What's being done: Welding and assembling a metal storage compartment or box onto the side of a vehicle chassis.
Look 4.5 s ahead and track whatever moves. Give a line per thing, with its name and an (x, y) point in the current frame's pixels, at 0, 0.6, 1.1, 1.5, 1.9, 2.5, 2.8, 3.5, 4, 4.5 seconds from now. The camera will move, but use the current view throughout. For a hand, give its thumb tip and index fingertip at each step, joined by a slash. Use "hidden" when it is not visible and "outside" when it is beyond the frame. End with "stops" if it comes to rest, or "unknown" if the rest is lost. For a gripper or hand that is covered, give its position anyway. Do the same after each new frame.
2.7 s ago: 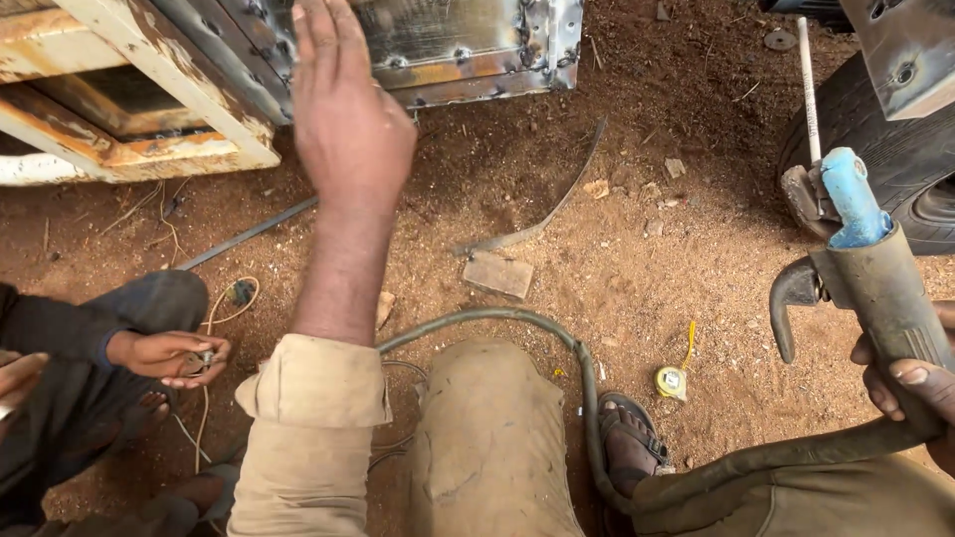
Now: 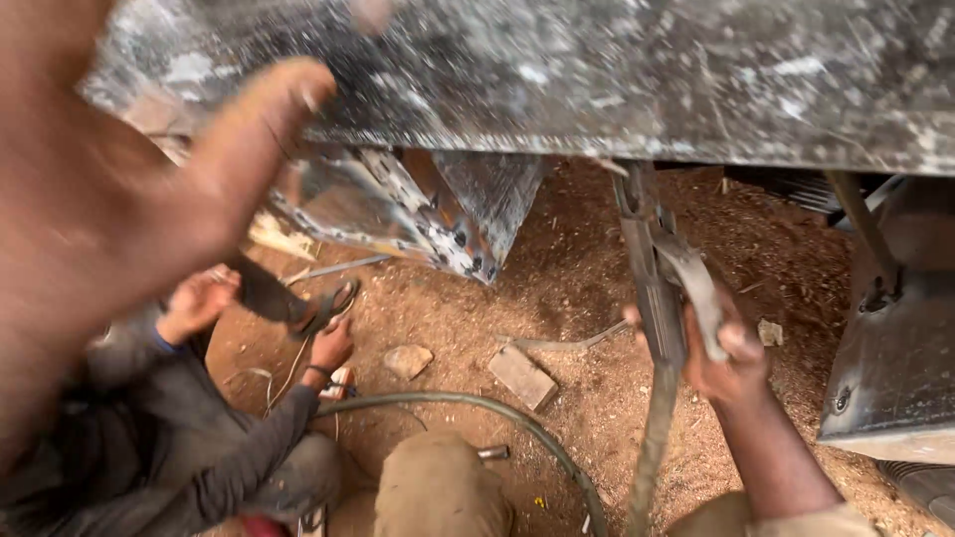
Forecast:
welding electrode holder with rod and cable: (654, 268) (631, 248) (622, 264) (617, 274) (614, 273) (601, 273) (603, 274) (601, 279) (632, 285) (615, 288)
left hand: (149, 99)/(145, 58) (271, 42)/outside (306, 97)/(260, 21) (325, 119)/(278, 38) (327, 123)/(269, 56) (330, 121)/(287, 30) (329, 128)/(287, 41) (329, 129)/(291, 39) (315, 118)/(274, 42) (321, 120)/(280, 41)
right hand: (723, 329)/(651, 255) (683, 255)/(625, 214) (652, 255)/(631, 213) (653, 261)/(610, 229) (653, 252)/(604, 224) (632, 269)/(602, 234) (634, 270)/(605, 237) (633, 269)/(607, 235) (679, 288)/(629, 256) (654, 290)/(608, 261)

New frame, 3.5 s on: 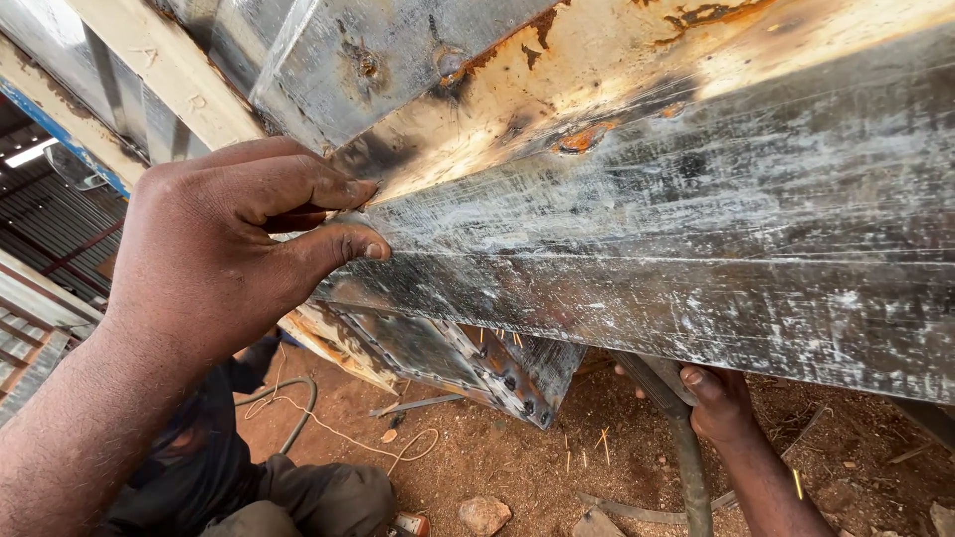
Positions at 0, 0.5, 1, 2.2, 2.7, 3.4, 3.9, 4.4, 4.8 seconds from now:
welding electrode holder with rod and cable: (660, 382) (696, 391) (679, 393) (674, 394) (679, 395) (670, 395) (692, 401) (703, 409) (684, 407)
left hand: (375, 252)/(357, 199) (369, 245)/(348, 201) (370, 246)/(350, 201) (361, 239)/(341, 196) (358, 239)/(336, 196) (358, 239)/(338, 197) (362, 236)/(335, 197) (362, 234)/(335, 186) (369, 239)/(341, 187)
right hand: (690, 373)/(665, 336) (747, 396)/(693, 360) (719, 398)/(672, 365) (721, 401)/(674, 367) (723, 402)/(677, 364) (709, 406)/(670, 365) (740, 413)/(693, 369) (759, 428)/(717, 388) (741, 435)/(698, 391)

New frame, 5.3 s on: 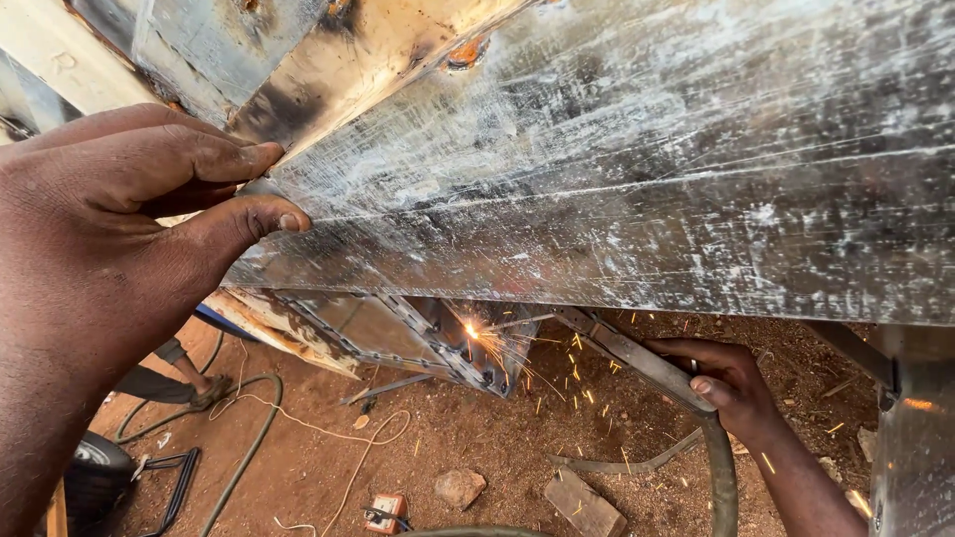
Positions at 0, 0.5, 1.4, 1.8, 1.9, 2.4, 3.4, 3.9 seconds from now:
welding electrode holder with rod and cable: (642, 359) (638, 361) (634, 360) (661, 361) (656, 360) (651, 369) (649, 381) (641, 384)
right hand: (696, 381)/(659, 345) (696, 383)/(658, 346) (695, 386)/(655, 350) (714, 378)/(667, 346) (716, 381)/(675, 348) (714, 403)/(681, 364) (715, 417)/(683, 379) (706, 416)/(674, 377)

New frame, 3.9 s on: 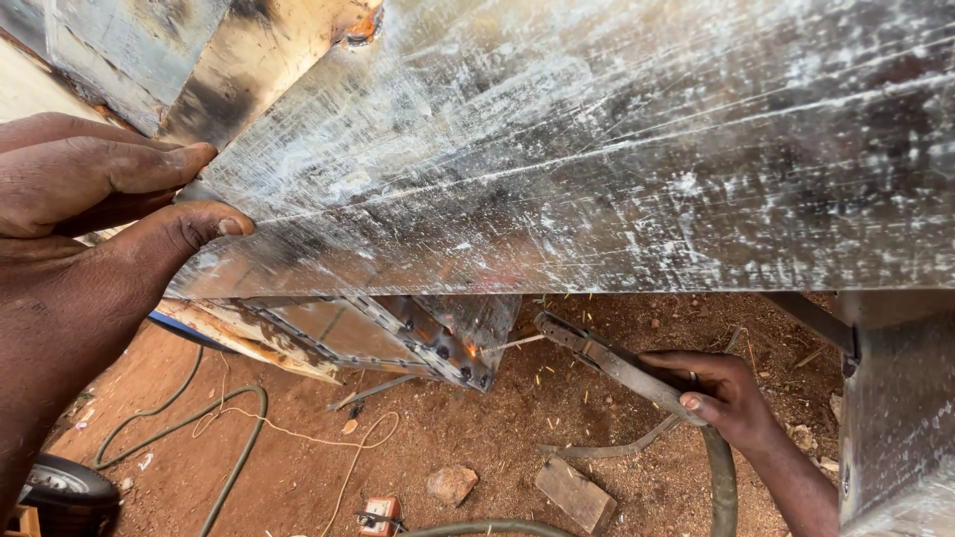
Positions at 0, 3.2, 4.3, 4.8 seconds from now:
welding electrode holder with rod and cable: (624, 368) (639, 365) (636, 426) (634, 429)
right hand: (687, 396)/(656, 360) (692, 399)/(667, 357) (685, 465)/(654, 407) (681, 466)/(649, 408)

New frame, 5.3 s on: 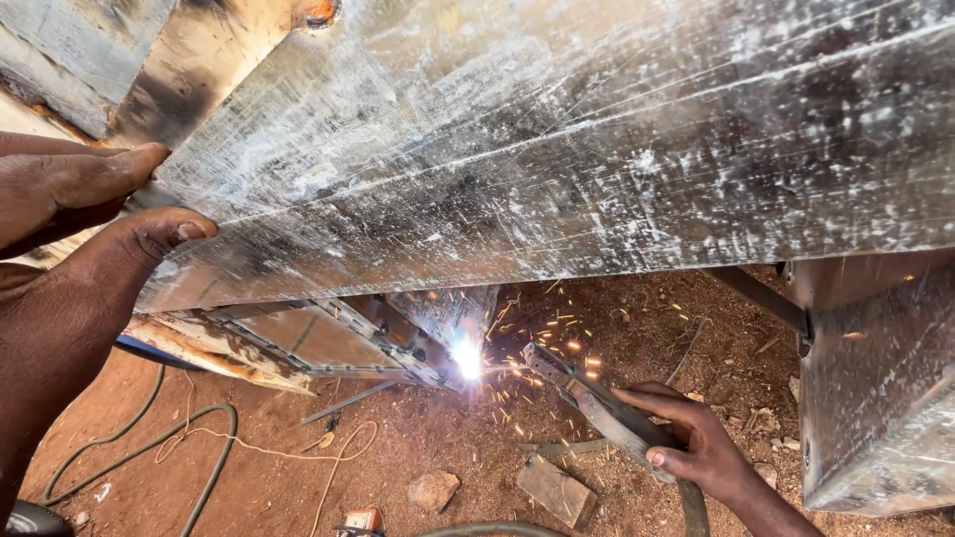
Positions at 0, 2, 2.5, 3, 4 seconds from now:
welding electrode holder with rod and cable: (603, 412) (894, 500) stops
left hand: (69, 240)/(94, 239) (227, 259)/(231, 239) unknown

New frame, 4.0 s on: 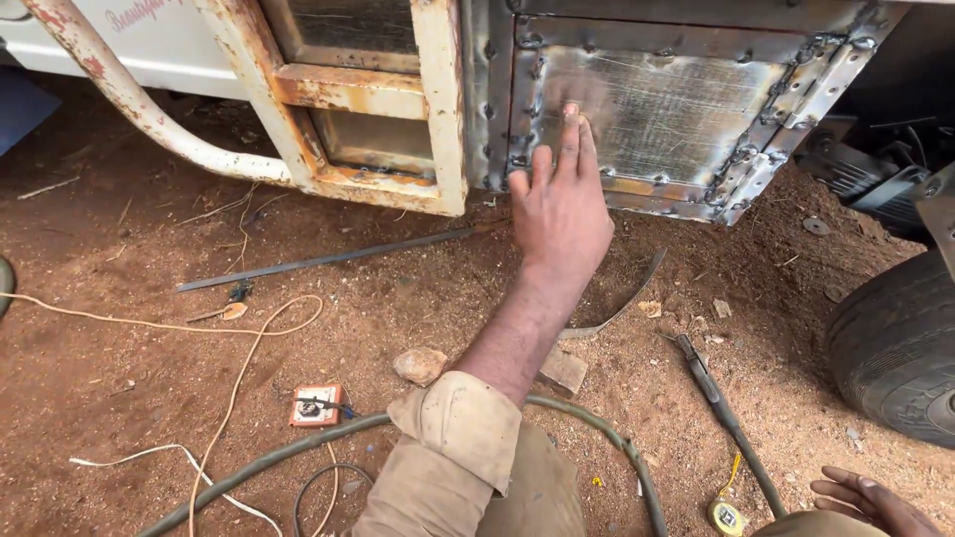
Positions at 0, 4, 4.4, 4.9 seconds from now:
small rusty metal hinge: hidden (377, 452) (388, 448) (404, 459)
left hand: (577, 205)/(573, 120) (379, 450)/(377, 457) (392, 449)/(389, 452) (404, 463)/(398, 455)
right hand: (858, 471)/(830, 469) (619, 425)/(603, 435) (467, 466)/(457, 452) (433, 487)/(423, 474)

